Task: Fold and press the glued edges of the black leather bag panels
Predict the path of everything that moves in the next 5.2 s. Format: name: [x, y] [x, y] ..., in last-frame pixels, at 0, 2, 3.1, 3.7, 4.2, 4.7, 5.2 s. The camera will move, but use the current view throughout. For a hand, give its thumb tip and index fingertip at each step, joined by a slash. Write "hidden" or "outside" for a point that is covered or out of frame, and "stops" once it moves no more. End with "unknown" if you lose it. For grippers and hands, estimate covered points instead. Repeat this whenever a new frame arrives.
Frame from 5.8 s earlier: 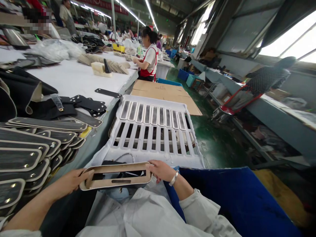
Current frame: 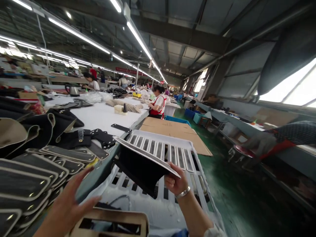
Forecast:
black leather bag body with beige interior: [110, 225] hidden outside [96, 235] [96, 235] [103, 231] [104, 230]
white-edged dark oblong bag panel: [147, 158] [109, 210] [99, 232] [96, 228] [96, 228] [106, 228] [106, 227]
right hand: [169, 163]/[168, 166] [133, 226]/[127, 194] outside/[111, 222] outside/[110, 219] outside/[112, 222] [139, 213]/[138, 215] outside

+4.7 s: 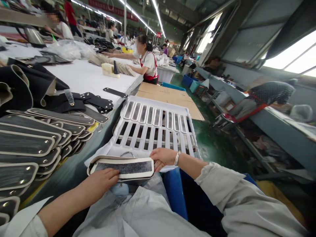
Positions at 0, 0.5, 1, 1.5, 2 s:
black leather bag body with beige interior: [121, 170] [121, 170] [123, 173] [128, 167] [120, 170]
left hand: [108, 180]/[118, 180] [119, 186]/[135, 170] [127, 184]/[140, 171] [130, 179]/[139, 169] [127, 179]/[139, 171]
right hand: [149, 158]/[148, 160] [152, 174]/[156, 178] [158, 172]/[160, 176] unknown

